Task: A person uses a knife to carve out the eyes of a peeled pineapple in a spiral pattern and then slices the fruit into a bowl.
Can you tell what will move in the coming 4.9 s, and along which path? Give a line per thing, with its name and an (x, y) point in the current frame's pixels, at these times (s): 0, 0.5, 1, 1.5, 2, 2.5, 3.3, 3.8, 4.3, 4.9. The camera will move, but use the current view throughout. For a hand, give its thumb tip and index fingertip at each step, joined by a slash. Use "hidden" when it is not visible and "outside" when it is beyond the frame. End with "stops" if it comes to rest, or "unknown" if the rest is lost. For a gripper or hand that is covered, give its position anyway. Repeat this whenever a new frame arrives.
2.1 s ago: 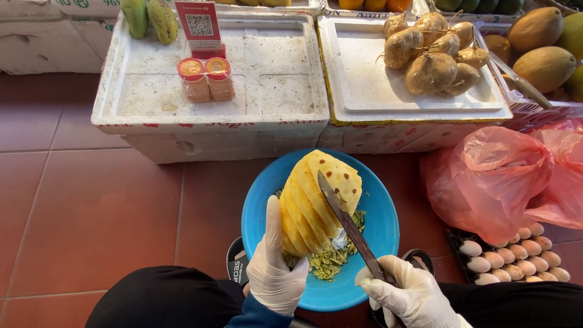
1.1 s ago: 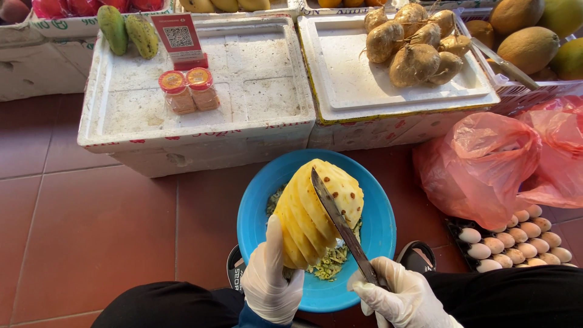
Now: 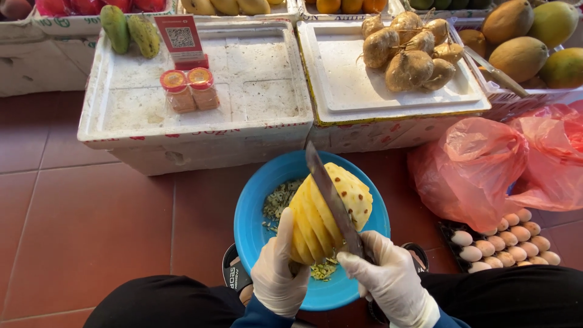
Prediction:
peeled yellow pineapple: (327, 213) (313, 210) (316, 213) (323, 215) (312, 212) (323, 217) (303, 203) (305, 206) (318, 214) (328, 221)
large dark-bladed knife: (344, 223) (367, 225) (370, 227) (391, 221) (362, 233) (366, 225) (360, 246) (364, 253) (358, 243) (367, 240)
left hand: (292, 254)/(281, 221) (292, 255)/(273, 218) (286, 252)/(277, 222) (280, 253)/(287, 222) (305, 261)/(269, 205) (297, 273)/(282, 208) (302, 269)/(274, 198) (305, 262)/(275, 198) (314, 260)/(277, 202) (323, 267)/(288, 206)
right hand: (342, 256)/(344, 255) (386, 252)/(355, 274) (393, 257)/(356, 270) (411, 253)/(366, 285) (382, 265)/(357, 285) (379, 249)/(357, 287) (371, 285)/(371, 282) (374, 292)/(377, 295) (366, 286)/(364, 286) (377, 290)/(365, 282)

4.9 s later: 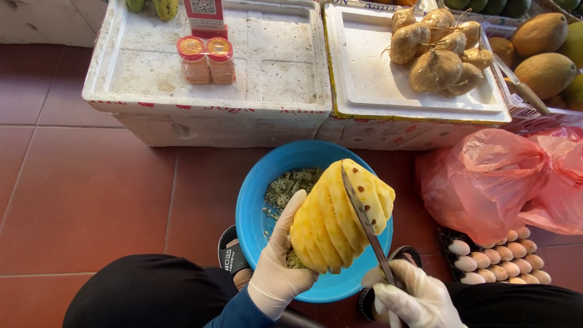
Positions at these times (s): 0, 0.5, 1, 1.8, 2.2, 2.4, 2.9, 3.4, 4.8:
peeled yellow pineapple: (339, 216) (324, 212) (330, 219) (325, 205) (313, 205) (312, 208) (324, 214) (319, 205) (327, 211)
large dark-bladed knife: (373, 240) (384, 242) (388, 243) (388, 261) (350, 255) (344, 254) (340, 247) (379, 235) (421, 228)
left hand: (328, 262)/(299, 195) (312, 275)/(300, 196) (311, 277)/(304, 198) (301, 252)/(280, 195) (304, 247)/(268, 207) (299, 244)/(261, 214) (309, 251)/(274, 211) (316, 250)/(279, 201) (288, 242)/(277, 215)
right hand: (379, 291)/(366, 282) (408, 277)/(371, 305) (407, 277)/(371, 309) (389, 280)/(372, 284) (360, 300)/(357, 297) (354, 302)/(350, 294) (348, 295)/(346, 280) (405, 270)/(363, 312) (425, 272)/(381, 285)

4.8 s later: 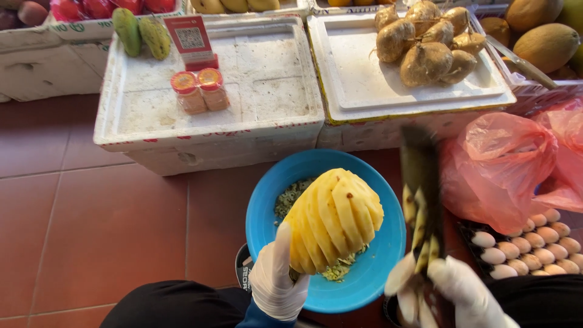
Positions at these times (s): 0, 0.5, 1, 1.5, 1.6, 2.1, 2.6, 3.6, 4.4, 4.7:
peeled yellow pineapple: (331, 220) (302, 213) (299, 216) (296, 219) (301, 216) (296, 211) (304, 217) (297, 212) (299, 190) (302, 219)
large dark-bladed knife: (424, 228) (354, 258) (353, 265) (327, 239) (329, 245) (365, 235) (369, 231) (369, 242) (376, 230) (382, 237)
left hand: (297, 255)/(280, 231) (236, 229)/(270, 268) (241, 238)/(274, 260) (235, 232)/(284, 252) (260, 237)/(265, 234) (247, 224)/(259, 268) (261, 237)/(258, 253) (266, 229)/(251, 226) (277, 230)/(254, 190) (277, 246)/(277, 204)
right hand: (432, 273)/(392, 290) (370, 313)/(368, 299) (367, 324)/(363, 315) (340, 293)/(339, 290) (341, 300)/(338, 290) (389, 281)/(354, 326) (390, 269)/(352, 314) (388, 276)/(362, 307) (389, 245)/(387, 224) (397, 246)/(388, 231)

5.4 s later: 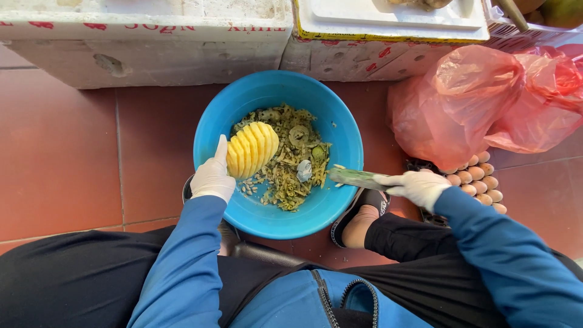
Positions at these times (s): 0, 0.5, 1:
peeled yellow pineapple: (251, 149) (252, 149) (255, 127)
large dark-bladed knife: (372, 180) (393, 170) (365, 169)
left hand: (224, 180)/(222, 136) (225, 180)/(222, 135) (234, 169)/(218, 121)
right hand: (385, 187)/(373, 179) (414, 196)/(400, 172) (380, 189)/(365, 166)

